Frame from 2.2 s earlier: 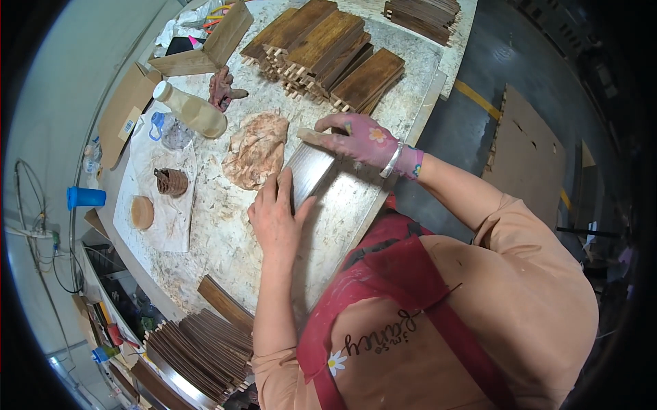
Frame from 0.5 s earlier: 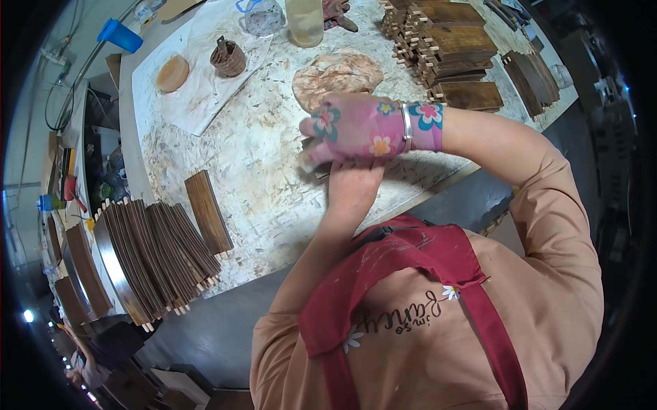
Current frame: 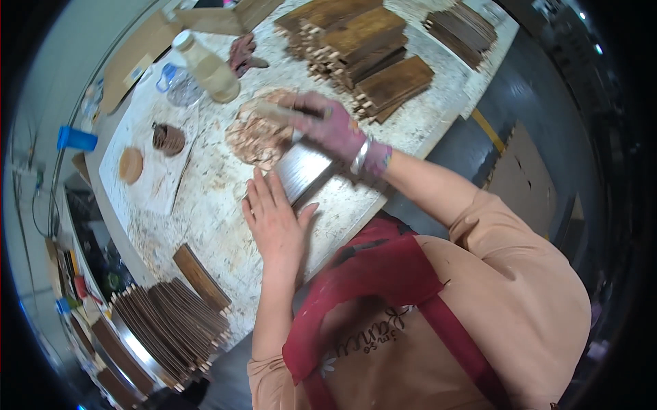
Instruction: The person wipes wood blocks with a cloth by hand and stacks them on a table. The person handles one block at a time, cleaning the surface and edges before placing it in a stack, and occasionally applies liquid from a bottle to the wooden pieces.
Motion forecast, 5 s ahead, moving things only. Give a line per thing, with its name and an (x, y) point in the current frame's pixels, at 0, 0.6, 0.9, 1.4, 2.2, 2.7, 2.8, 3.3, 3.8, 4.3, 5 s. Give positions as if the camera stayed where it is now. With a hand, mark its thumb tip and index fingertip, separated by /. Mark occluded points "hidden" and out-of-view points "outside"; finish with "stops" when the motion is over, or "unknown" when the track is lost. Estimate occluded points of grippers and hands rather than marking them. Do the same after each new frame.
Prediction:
sanding block: (273, 112) (359, 95) (350, 109) (330, 118) (281, 223) (362, 121) (320, 142) (246, 182) (265, 118) (350, 97) (349, 156)
brown wooden slat: (296, 174) (192, 239) (196, 274) stops
brown wooden slat: hidden (304, 167) (304, 167) (304, 167) (305, 165) (310, 159) (280, 186) (286, 190) (294, 176) (289, 174) (295, 168)
left hand: (311, 203)/(271, 173) (211, 242)/(185, 237) (206, 268)/(179, 267) (285, 189)/(270, 158) (289, 165)/(289, 146) (307, 166)/(295, 142) (326, 173)/(312, 149) (346, 174)/(323, 144) (303, 205)/(277, 173) (266, 185)/(257, 176) (301, 191)/(291, 161)
right hand: (290, 119)/(286, 101) (372, 101)/(363, 85) (366, 115)/(356, 102) (340, 125)/(336, 113) (305, 228)/(285, 221) (373, 139)/(363, 115) (342, 157)/(325, 132) (252, 182)/(241, 167) (276, 125)/(270, 107) (363, 106)/(354, 92) (357, 164)/(352, 145)

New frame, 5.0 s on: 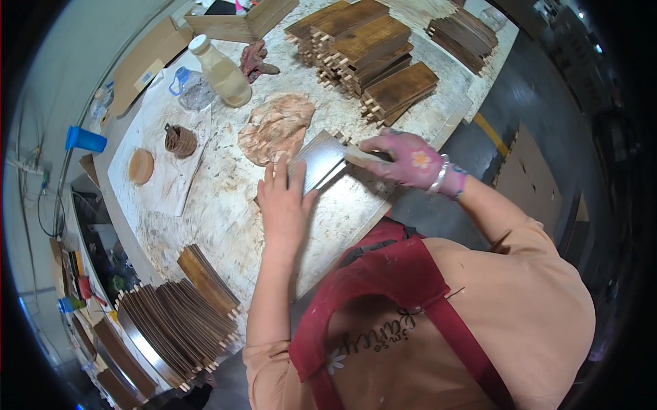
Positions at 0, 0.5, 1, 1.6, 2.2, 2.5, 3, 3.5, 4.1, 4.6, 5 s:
sanding block: (360, 158) (258, 191) (276, 217) (259, 150) (349, 108) (364, 124) (353, 154) (292, 223) (351, 141) (263, 199) (316, 114)
brown wooden slat: (308, 169) (277, 207) (269, 198) (272, 199) (196, 251) (192, 265) (203, 278) stops
brown wooden slat: hidden hidden hidden hidden (306, 178) (306, 178) (317, 166) (316, 171) (291, 188) (292, 204) (311, 166)
left hand: (313, 193)/(303, 163) (329, 194)/(327, 174) (338, 190)/(329, 169) (336, 186)/(322, 162) (218, 249)/(191, 244) (228, 242)/(203, 231) (318, 188)/(306, 159) (305, 171)/(304, 151) (333, 177)/(326, 156) (339, 174)/(333, 151) (326, 179)/(311, 148)
right hand: (368, 165)/(363, 147) (275, 191)/(263, 179) (307, 204)/(281, 205) (275, 145)/(265, 135) (363, 113)/(354, 100) (374, 130)/(367, 122) (360, 165)/(357, 147) (316, 229)/(299, 223) (368, 158)/(353, 137) (264, 196)/(261, 181) (334, 122)/(320, 102)

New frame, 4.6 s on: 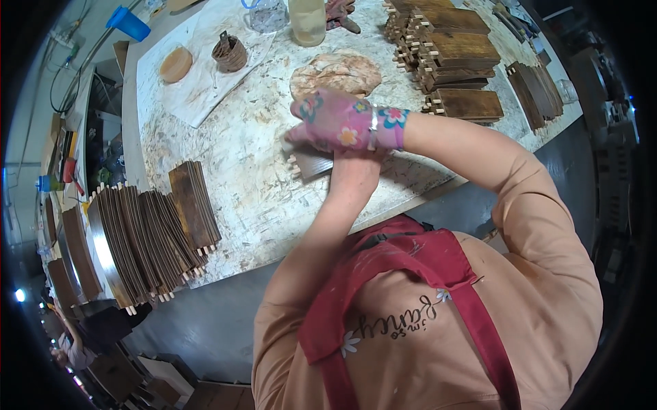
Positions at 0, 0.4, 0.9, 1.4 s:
sanding block: (293, 145) (388, 85) (404, 112) (417, 130)
brown wooden slat: (317, 162) (358, 133) (363, 131) (345, 133)
left hand: (376, 154)/(380, 129) (365, 152)/(364, 116) (360, 152)/(354, 109) (363, 156)/(371, 128)
right hand: (296, 141)/(297, 126) (404, 101)/(396, 76) (409, 118)/(410, 106) (418, 145)/(417, 127)

